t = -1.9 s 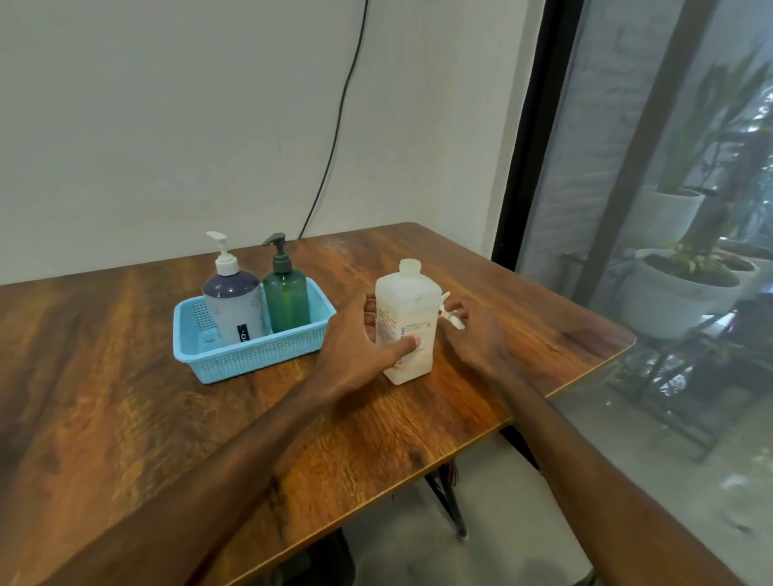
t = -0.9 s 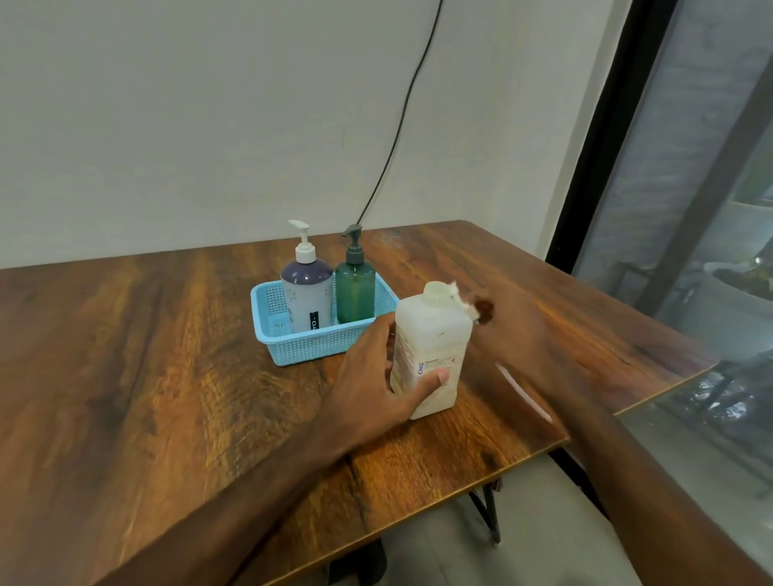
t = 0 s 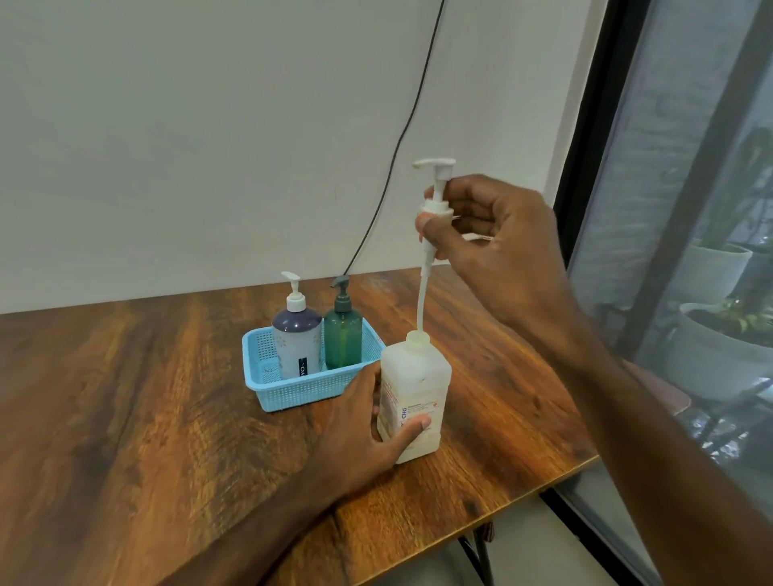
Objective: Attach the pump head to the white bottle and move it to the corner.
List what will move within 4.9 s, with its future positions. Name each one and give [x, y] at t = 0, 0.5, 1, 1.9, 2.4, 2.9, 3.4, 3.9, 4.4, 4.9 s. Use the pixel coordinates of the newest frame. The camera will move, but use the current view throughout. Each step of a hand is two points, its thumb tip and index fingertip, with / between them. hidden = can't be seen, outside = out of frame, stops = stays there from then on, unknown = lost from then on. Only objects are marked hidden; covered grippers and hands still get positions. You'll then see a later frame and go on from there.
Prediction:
white pump head with tube: [436, 203] [424, 320] [416, 313] [419, 318] stops
right hand: [425, 215]/[430, 195] [412, 372]/[428, 331] [420, 323]/[419, 302] [420, 343]/[423, 313] [410, 344]/[424, 315] [418, 339]/[424, 305] [411, 340]/[426, 309] [403, 337]/[420, 308] [392, 337]/[423, 321] [420, 352]/[399, 331]

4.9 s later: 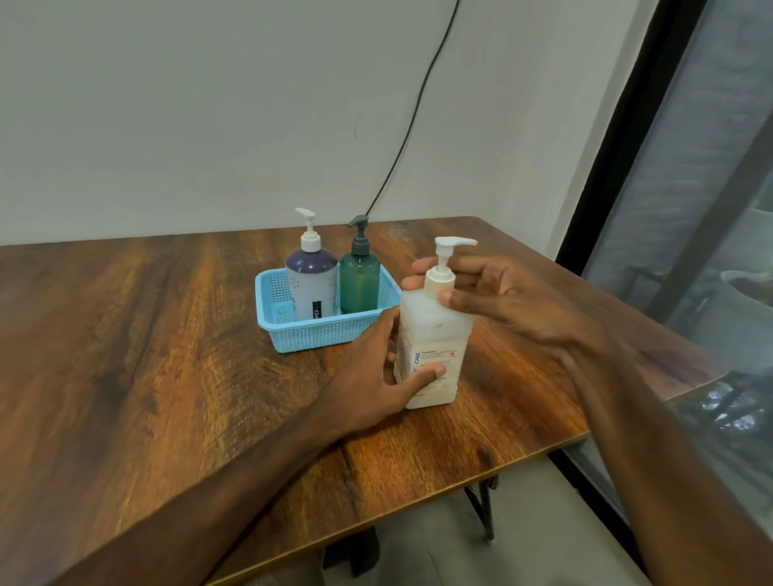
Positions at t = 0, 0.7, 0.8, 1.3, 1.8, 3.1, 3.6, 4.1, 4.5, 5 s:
white rectangular plastic bottle: [432, 344] [438, 345] [438, 347] [438, 349] [439, 344] [477, 318] stops
white pump head with tube: [442, 266] [450, 266] [451, 268] [447, 268] [454, 265] [495, 249] stops
blue plastic basket with two pump bottles: [327, 312] [327, 312] [327, 312] [327, 312] [327, 312] [327, 312] [327, 310] [320, 287] [309, 256] [310, 259]
left hand: [443, 365]/[417, 309] [446, 366]/[427, 309] [445, 365]/[429, 308] [439, 366]/[426, 312] [452, 363]/[429, 309] [421, 356]/[412, 318] [310, 350]/[284, 322] [294, 310]/[282, 298] [285, 274]/[273, 263] [291, 291]/[266, 252]
right hand: [443, 297]/[422, 274] [451, 285]/[432, 271] [455, 297]/[429, 277] [440, 294]/[419, 286] [433, 283]/[430, 275] [470, 314]/[531, 278] [346, 338]/[376, 297] [350, 298]/[358, 290] [332, 265]/[341, 262] [335, 267]/[359, 240]

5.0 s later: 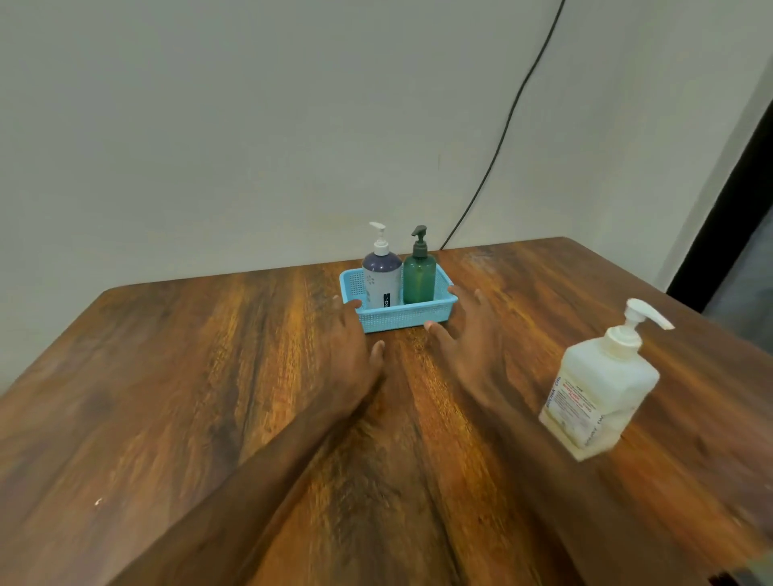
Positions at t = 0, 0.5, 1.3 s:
white rectangular plastic bottle: [597, 396] [597, 396] [612, 229]
white pump head with tube: [629, 329] [629, 329] [654, 159]
left hand: [383, 342]/[359, 301] [530, 411]/[520, 368] [551, 345]/[521, 325]
right hand: [429, 322]/[452, 290] [613, 445]/[674, 426] [592, 254]/[629, 232]

